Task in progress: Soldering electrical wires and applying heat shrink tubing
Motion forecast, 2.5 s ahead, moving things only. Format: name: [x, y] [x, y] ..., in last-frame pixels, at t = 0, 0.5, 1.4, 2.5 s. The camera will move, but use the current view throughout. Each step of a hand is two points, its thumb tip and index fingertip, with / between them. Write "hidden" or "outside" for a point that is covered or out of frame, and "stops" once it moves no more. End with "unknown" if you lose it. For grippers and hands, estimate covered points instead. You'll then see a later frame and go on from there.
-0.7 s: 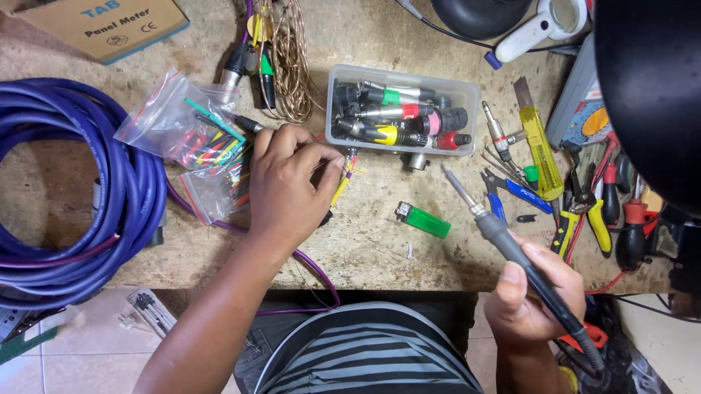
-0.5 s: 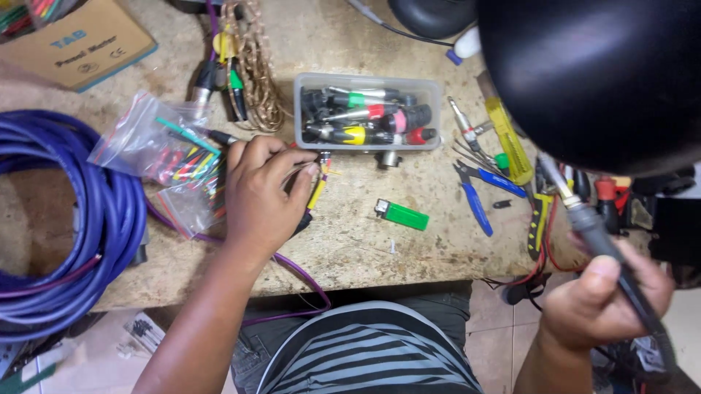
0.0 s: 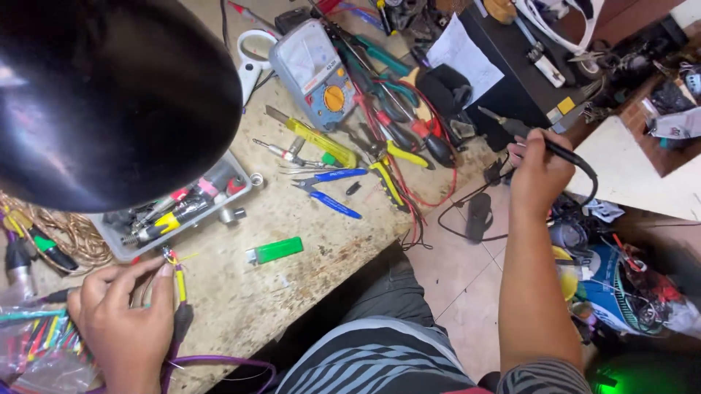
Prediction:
black soldering iron: [526, 134] [471, 101] hidden hidden
blue-handled flush cutters: [325, 187] [325, 187] [225, 271] hidden
left hand: [164, 270]/[156, 261] [159, 267]/[157, 261] [153, 276]/[150, 277] [152, 271]/[152, 268]
right hand: [536, 136]/[534, 130] [474, 109]/[466, 112] [212, 315]/[210, 286] [154, 269]/[163, 255]

